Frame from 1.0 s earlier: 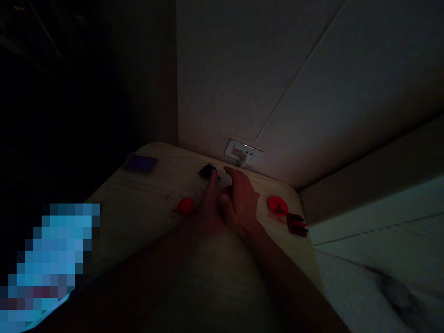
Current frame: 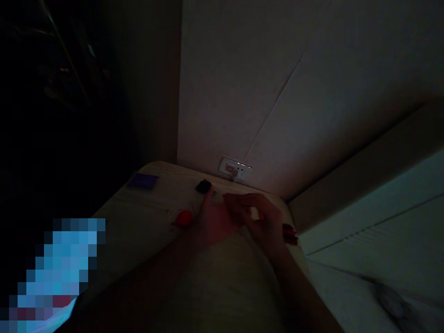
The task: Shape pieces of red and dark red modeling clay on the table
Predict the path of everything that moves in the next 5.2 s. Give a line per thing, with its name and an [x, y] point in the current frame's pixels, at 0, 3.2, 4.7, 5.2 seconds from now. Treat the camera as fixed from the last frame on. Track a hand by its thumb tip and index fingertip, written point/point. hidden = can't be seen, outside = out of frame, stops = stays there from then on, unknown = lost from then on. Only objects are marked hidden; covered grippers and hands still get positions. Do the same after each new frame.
dark red clay disc: [235, 209] [230, 244] [225, 245] [224, 247]
left hand: [215, 189]/[244, 199] [224, 200]/[250, 212] [228, 198]/[249, 213] unknown
right hand: [238, 210]/[237, 207] [217, 202]/[218, 225] [219, 201]/[221, 226] [212, 203]/[217, 222]

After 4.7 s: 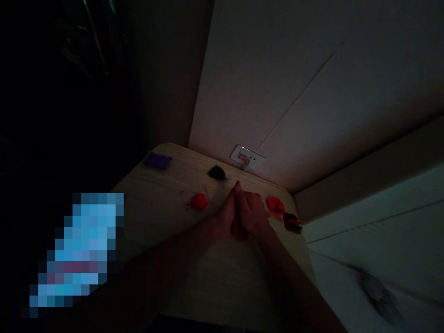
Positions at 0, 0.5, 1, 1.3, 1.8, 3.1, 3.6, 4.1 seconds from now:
dark red clay disc: [238, 227] [235, 228] [236, 217] [236, 219] [238, 214] hidden [228, 197] hidden
right hand: [234, 185]/[233, 209] [226, 187]/[228, 206] [230, 182]/[229, 202] [229, 185]/[230, 205] [240, 180]/[239, 204] [214, 193]/[217, 201] [220, 191]/[220, 192] [225, 187]/[221, 194]

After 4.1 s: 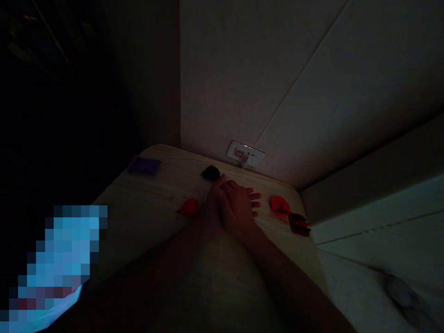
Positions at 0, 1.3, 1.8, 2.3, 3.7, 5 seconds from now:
right hand: [218, 191]/[216, 198] [208, 196]/[211, 197] [211, 202]/[213, 202] [217, 198]/[215, 189] [207, 213]/[210, 185] [214, 212]/[227, 184]

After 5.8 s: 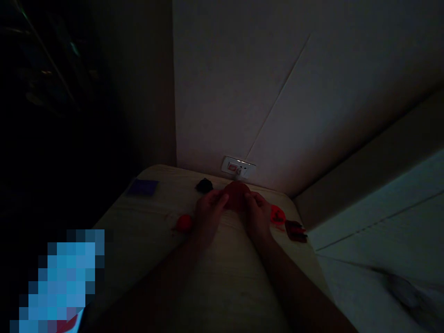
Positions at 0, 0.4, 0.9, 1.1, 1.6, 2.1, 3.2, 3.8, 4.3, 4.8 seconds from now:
dark red clay disc: [236, 195] [231, 192] [233, 189] [234, 194] [230, 199] [231, 203] [234, 213] [234, 202] [232, 197] [231, 190]
right hand: [246, 193]/[244, 197] [232, 199]/[235, 198] [232, 200]/[233, 200] [232, 204]/[233, 204] [231, 208]/[233, 211] [233, 203]/[231, 203] [236, 199]/[236, 199] [239, 196]/[237, 195] [233, 202]/[232, 201] [231, 205]/[232, 201]

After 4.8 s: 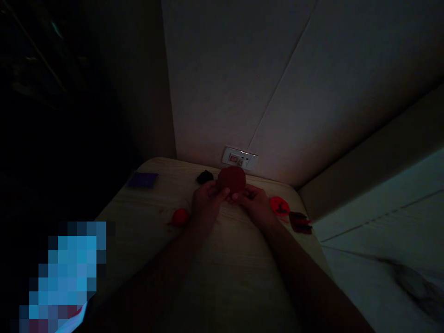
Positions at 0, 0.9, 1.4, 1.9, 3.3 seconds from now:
dark red clay disc: [232, 181] [234, 180] [230, 182] [228, 187] [238, 189]
right hand: [232, 196]/[233, 193] [234, 195]/[235, 197] [234, 193]/[235, 196] [236, 190]/[236, 193] [242, 185]/[240, 183]

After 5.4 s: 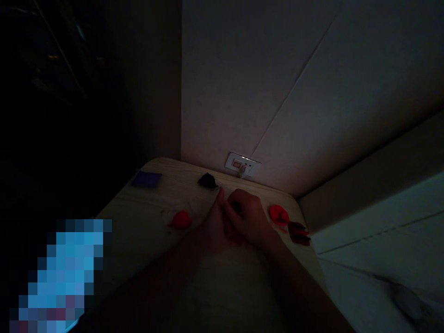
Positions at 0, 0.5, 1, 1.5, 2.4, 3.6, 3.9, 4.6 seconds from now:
dark red clay disc: [232, 228] [226, 224] [228, 236] [229, 243] [232, 246] [234, 236] [231, 242] [231, 243]
left hand: [224, 189]/[248, 204] [222, 184]/[246, 198] [224, 191]/[245, 197] [226, 195]/[260, 207] [227, 198]/[256, 209] [232, 191]/[252, 200] [233, 190]/[260, 201] unknown
right hand: [222, 200]/[229, 211] [226, 190]/[231, 206] [215, 201]/[220, 214] [218, 200]/[224, 219] [222, 198]/[225, 220] [226, 190]/[229, 215] [216, 198]/[226, 218] [219, 201]/[225, 218]

